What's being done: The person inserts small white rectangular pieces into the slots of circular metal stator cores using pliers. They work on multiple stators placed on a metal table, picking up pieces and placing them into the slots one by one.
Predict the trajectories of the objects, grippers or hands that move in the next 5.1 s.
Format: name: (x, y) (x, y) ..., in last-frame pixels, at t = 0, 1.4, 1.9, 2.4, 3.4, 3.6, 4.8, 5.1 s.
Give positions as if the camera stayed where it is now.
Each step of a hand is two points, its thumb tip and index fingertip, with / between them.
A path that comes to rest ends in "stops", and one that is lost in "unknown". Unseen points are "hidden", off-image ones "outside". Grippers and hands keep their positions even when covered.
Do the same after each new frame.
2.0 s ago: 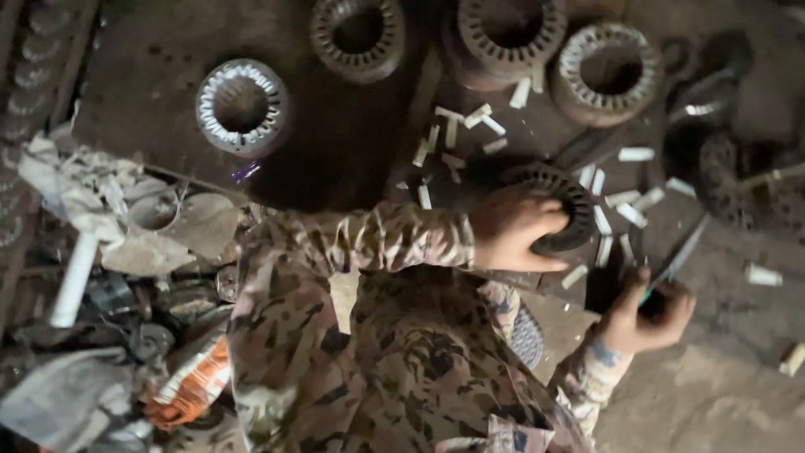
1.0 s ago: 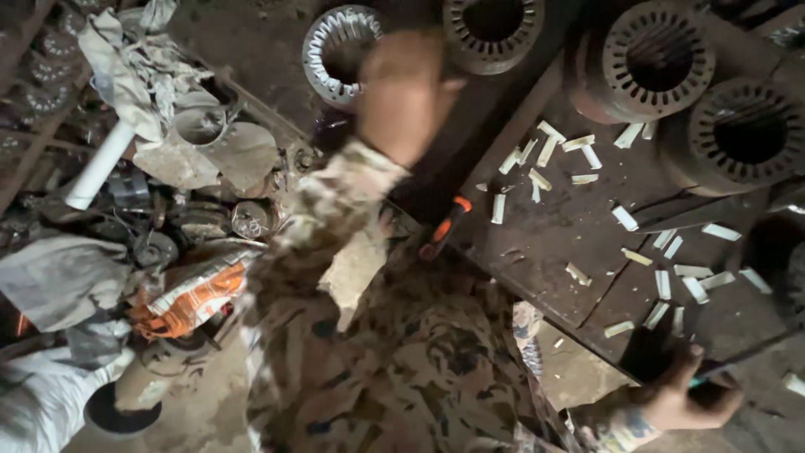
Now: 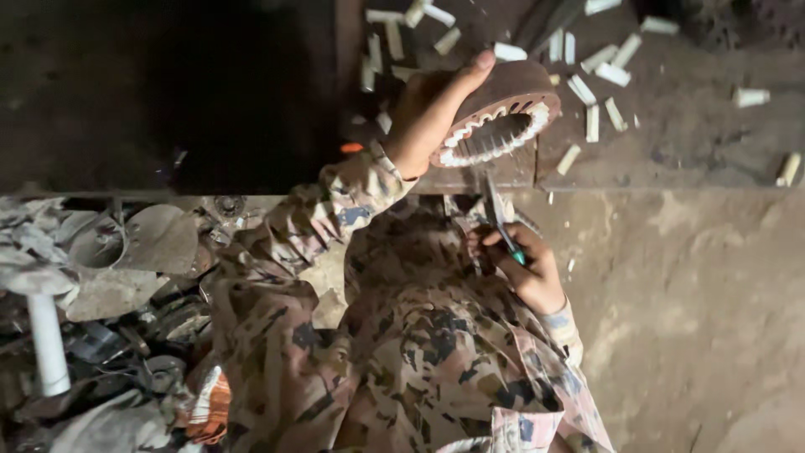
needle-nose pliers with green grip: (499, 220) (475, 213) (483, 190) (483, 205) (526, 217) (524, 221) (528, 220) (525, 215)
rusty stator core with white slot liners: (496, 116) hidden hidden hidden (530, 79) (526, 82) (537, 87) (536, 88)
right hand: (503, 256)/(494, 243) (478, 259)/(470, 244) (480, 240)/(470, 225) (475, 242)/(480, 232) (538, 273)/(531, 265) (547, 270)/(527, 263) (549, 285)/(540, 272) (535, 272)/(533, 262)

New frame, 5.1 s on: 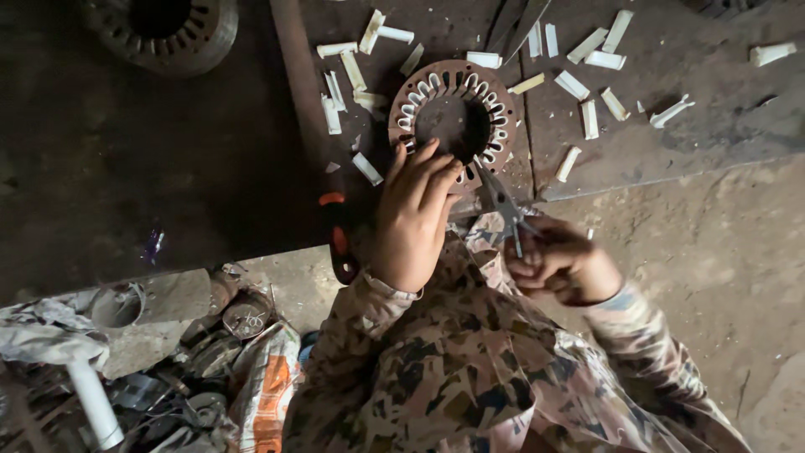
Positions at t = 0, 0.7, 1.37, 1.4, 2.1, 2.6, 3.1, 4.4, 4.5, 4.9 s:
needle-nose pliers with green grip: (508, 211) (513, 240) (504, 227) (502, 225) (501, 226) (496, 238) (501, 216) (510, 215) (507, 220) (505, 230)
rusty stator core with white slot liners: (452, 126) (462, 138) (460, 136) (462, 132) (465, 134) (457, 135) (456, 127) (461, 120) (466, 129) (464, 122)
left hand: (456, 195)/(456, 166) (484, 205)/(477, 166) (475, 203)/(466, 171) (472, 203)/(463, 170) (479, 202)/(466, 171) (464, 208)/(456, 174) (480, 191)/(461, 165) (478, 194)/(456, 161) (479, 197)/(462, 167) (476, 197)/(468, 163)
right hand: (530, 268)/(526, 259) (545, 294)/(532, 289) (505, 273)/(497, 269) (510, 280)/(502, 275) (500, 268)/(497, 262) (527, 301)/(522, 291) (504, 271)/(492, 262) (532, 278)/(525, 271) (510, 263)/(510, 259) (530, 290)/(521, 283)

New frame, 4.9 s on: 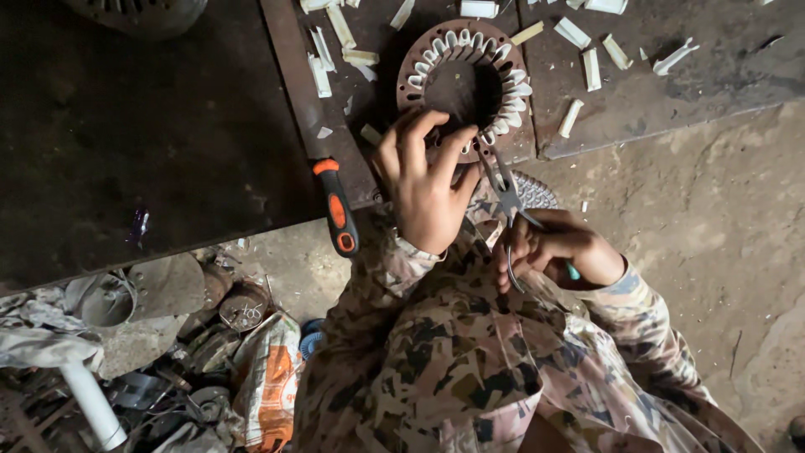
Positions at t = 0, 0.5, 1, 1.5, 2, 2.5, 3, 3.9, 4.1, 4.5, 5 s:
needle-nose pliers with green grip: (508, 201) (501, 191) (513, 203) (507, 179) (509, 184) (505, 195) stops
right hand: (536, 261)/(527, 254) (504, 226)/(503, 222) (534, 262)/(527, 255) (506, 216)/(501, 213) (512, 234)/(512, 223) (527, 247)/(524, 244) (511, 248)/(497, 242) (524, 249)/(516, 247) (530, 249)/(524, 244) (500, 225)/(494, 223) (507, 229)/(505, 229)

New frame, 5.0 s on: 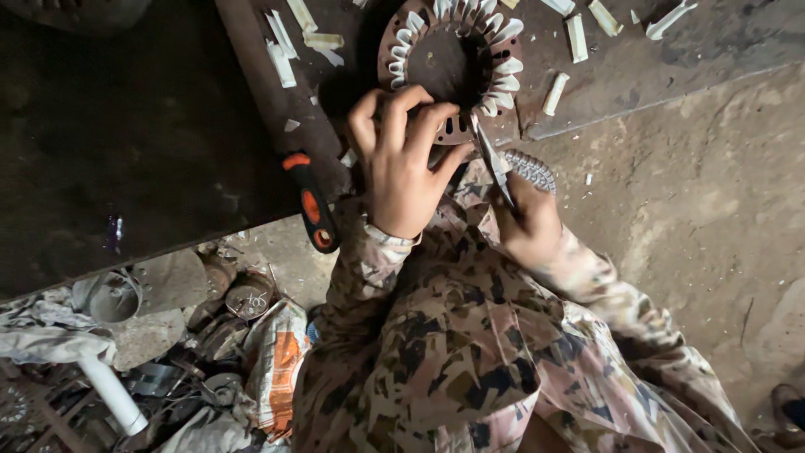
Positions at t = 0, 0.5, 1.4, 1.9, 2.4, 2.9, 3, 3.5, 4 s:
needle-nose pliers with green grip: (496, 169) (490, 192) (506, 186) (495, 183) (496, 173) (490, 178) (491, 178) (490, 184) (480, 168)
left hand: (465, 145)/(448, 108) (456, 141)/(457, 108) (473, 157)/(457, 123) (470, 153)/(447, 117) (468, 151)/(441, 118) (461, 149)/(433, 111) (462, 149)/(434, 111) (456, 148)/(433, 112) (457, 150)/(426, 115)
right hand: (504, 207)/(501, 208) (514, 249)/(505, 249) (532, 242)/(524, 242) (506, 238)/(492, 235) (506, 216)/(502, 215) (515, 242)/(511, 234) (506, 232)/(500, 225) (513, 244)/(507, 239) (481, 203)/(474, 203)

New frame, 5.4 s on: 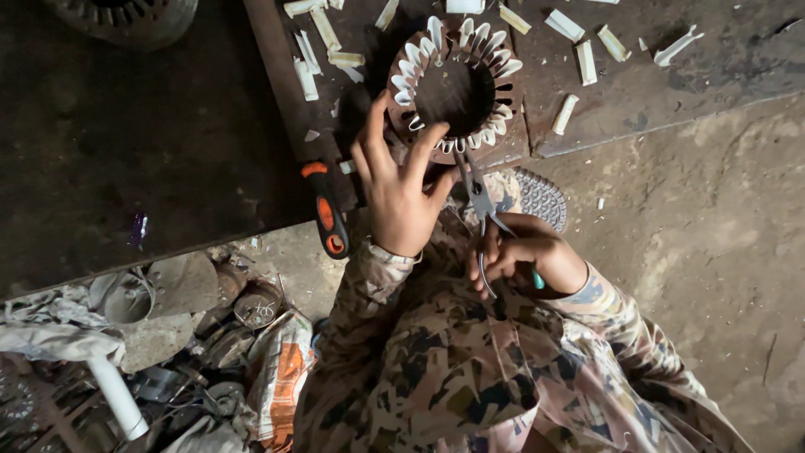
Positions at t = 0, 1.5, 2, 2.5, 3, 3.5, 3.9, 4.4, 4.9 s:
needle-nose pliers with green grip: (482, 204) (484, 199) (498, 199) (495, 188) (513, 199) (513, 171) (501, 214) (504, 188) (490, 213)
rusty stator core with white slot liners: (453, 89) (481, 97) (475, 88) (477, 76) (489, 77) (478, 72) (497, 77) (503, 82) (498, 73)
left hand: (454, 177)/(441, 124) (465, 171)/(404, 112) (468, 170)/(383, 78) (475, 158)/(411, 98) (486, 169)/(427, 116) (475, 157)/(397, 103) (476, 158)/(416, 103) (480, 159)/(421, 105) (472, 155)/(419, 100)
right hand: (506, 262)/(501, 255) (490, 228)/(483, 227) (515, 264)/(511, 251) (501, 214)/(498, 207) (533, 265)/(520, 253) (527, 200)/(532, 198) (513, 260)/(503, 255) (506, 242)/(498, 233) (505, 259)/(492, 254)

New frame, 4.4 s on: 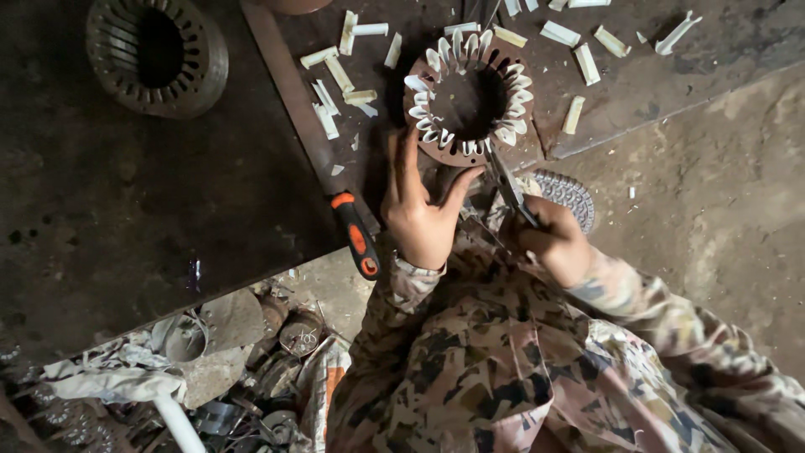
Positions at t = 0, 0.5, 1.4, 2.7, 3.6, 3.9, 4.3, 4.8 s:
needle-nose pliers with green grip: (509, 189) (497, 214) (477, 209) (482, 181) (572, 161) (529, 195) (477, 200) (466, 202)
rusty stator core with white slot liners: (467, 97) (460, 90) (457, 93) (468, 99) (406, 163) stops
small white slot liner: (415, 83) (415, 83) (415, 83) (415, 83) (347, 155) (222, 180) (215, 174) (215, 174)
small white slot liner: hidden hidden hidden hidden (351, 140) (351, 140) (383, 106) (247, 170)
left hand: (474, 166)/(410, 128) (466, 163)/(407, 123) (449, 166)/(398, 127) (452, 167)/(407, 128) (333, 160)/(312, 159) (257, 173)/(223, 173) (400, 90)/(387, 87) (407, 152)/(353, 87)
right hand: (520, 240)/(511, 232) (519, 257)/(505, 253) (492, 250)/(483, 246) (494, 213)/(491, 206) (551, 217)/(545, 191) (547, 256)/(511, 223) (510, 266)/(449, 223) (500, 269)/(434, 216)

